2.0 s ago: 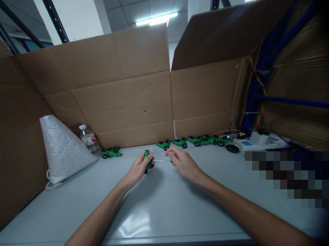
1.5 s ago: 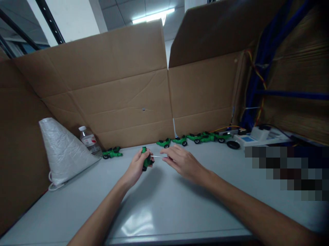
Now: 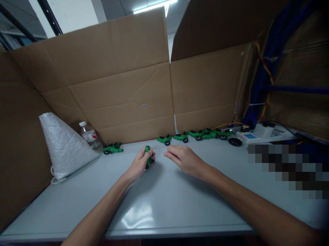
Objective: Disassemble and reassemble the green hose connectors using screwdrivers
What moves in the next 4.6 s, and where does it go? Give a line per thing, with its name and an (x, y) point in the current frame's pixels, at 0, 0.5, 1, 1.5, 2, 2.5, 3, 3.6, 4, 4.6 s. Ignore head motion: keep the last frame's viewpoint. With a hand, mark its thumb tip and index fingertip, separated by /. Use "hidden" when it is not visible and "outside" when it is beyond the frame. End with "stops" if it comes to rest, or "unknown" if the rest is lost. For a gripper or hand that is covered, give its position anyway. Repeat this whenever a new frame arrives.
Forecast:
left hand: (154, 150)/(154, 154) (152, 149)/(151, 154) (153, 150)/(152, 156) (152, 150)/(151, 154) (153, 151)/(152, 155) (154, 152)/(153, 153) (156, 155)/(152, 154) (156, 155)/(153, 154) (159, 156)/(157, 160) (161, 158)/(157, 163)
right hand: (165, 154)/(170, 161) (168, 155)/(167, 157) (167, 158)/(168, 160) (165, 157)/(166, 161) (167, 157)/(167, 159) (167, 158)/(169, 162) (168, 158)/(168, 159) (172, 159)/(171, 160) (161, 158)/(162, 159) (159, 164)/(160, 162)

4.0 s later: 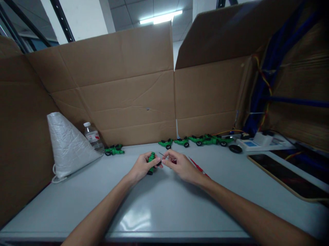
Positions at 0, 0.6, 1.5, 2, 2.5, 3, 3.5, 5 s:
small black plastic part: hidden (160, 166) (164, 159) (164, 158) (165, 156) (164, 159) (163, 162) (159, 158)
left hand: (161, 159)/(159, 163) (163, 161)/(158, 166) (152, 151)/(153, 157) (151, 149)/(155, 155) (155, 155)/(155, 158) (153, 157)/(152, 163) (163, 164)/(163, 160) (161, 161)/(161, 157)
right hand: (163, 161)/(164, 162) (161, 167)/(162, 165) (165, 162)/(168, 160) (166, 161)/(163, 158) (166, 160)/(162, 156) (166, 162)/(164, 159) (165, 164)/(164, 164) (169, 157)/(164, 150)

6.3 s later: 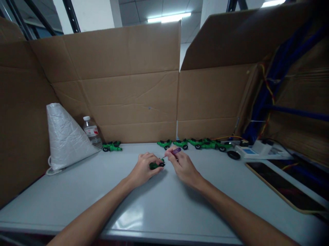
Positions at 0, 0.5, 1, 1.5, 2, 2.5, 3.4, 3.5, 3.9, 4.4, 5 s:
green toy-motorcycle-shaped connector: (155, 165) (155, 165) (159, 163) (161, 160) stops
left hand: (163, 168)/(162, 164) (163, 168)/(165, 162) (165, 172)/(170, 164) (164, 167)/(165, 166) (164, 163)/(166, 164) (168, 172)/(169, 163) (168, 173)/(164, 170) stops
right hand: (169, 153)/(167, 157) (167, 157)/(167, 159) (173, 149)/(172, 152) (172, 149)/(172, 152) (172, 149)/(171, 152) (172, 149)/(172, 153) (169, 155)/(169, 158) stops

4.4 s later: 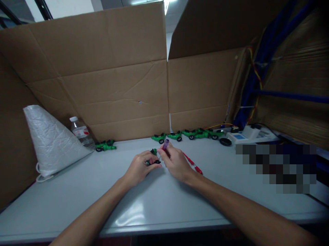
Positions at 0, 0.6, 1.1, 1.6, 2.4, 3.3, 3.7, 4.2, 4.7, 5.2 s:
purple-handled screwdriver: (165, 146) (167, 145) (164, 146) (165, 148) (164, 148) (163, 143) (158, 147) (158, 147) (157, 149) (162, 148)
left hand: (162, 166)/(159, 163) (161, 166)/(159, 163) (161, 166)/(157, 165) (161, 166)/(158, 163) (160, 165)/(158, 163) (155, 154)/(155, 151) (156, 155)/(153, 154) (156, 153)/(155, 153) (156, 153)/(156, 157) (162, 166)/(161, 162)
right hand: (162, 150)/(162, 152) (161, 150)/(161, 153) (160, 150)/(161, 154) (160, 152)/(160, 155) (160, 152)/(160, 156) (160, 148)/(160, 152) (154, 152)/(157, 159) (158, 152)/(160, 158) (159, 156)/(159, 157) (167, 151)/(165, 150)

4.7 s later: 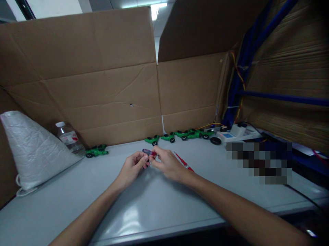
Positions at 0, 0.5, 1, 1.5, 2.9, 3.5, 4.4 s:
green toy-motorcycle-shaped connector: (144, 159) (143, 157) (143, 157) (143, 160) (145, 164) (143, 166) (130, 152)
purple-handled screwdriver: (150, 152) (155, 151) (158, 153) (159, 151) (158, 152) (153, 157) (152, 161)
small black plastic part: hidden (154, 166) (158, 173) stops
left hand: (149, 156)/(149, 161) (155, 170)/(154, 166) (157, 170)/(156, 165) (148, 164)/(143, 159) (152, 167)/(149, 164) (149, 165)/(146, 167) (140, 158)/(138, 157)
right hand: (151, 159)/(152, 161) (160, 154)/(158, 153) (160, 155)/(160, 156) (161, 152)/(161, 154) (154, 156)/(155, 150) (148, 160)/(150, 160) (150, 158)/(152, 168)

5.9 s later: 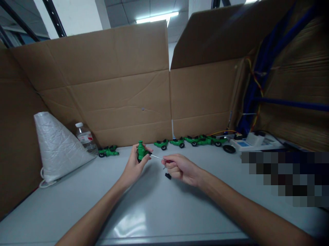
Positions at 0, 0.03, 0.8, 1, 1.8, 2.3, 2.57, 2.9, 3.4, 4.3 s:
right hand: (163, 157)/(165, 163) (163, 158)/(165, 163) (164, 159)/(165, 168) (163, 157)/(166, 168) (166, 157)/(162, 156) (164, 150)/(163, 155) (163, 155)/(163, 150) (165, 153)/(163, 156) (167, 152)/(164, 154) (164, 156)/(163, 154)

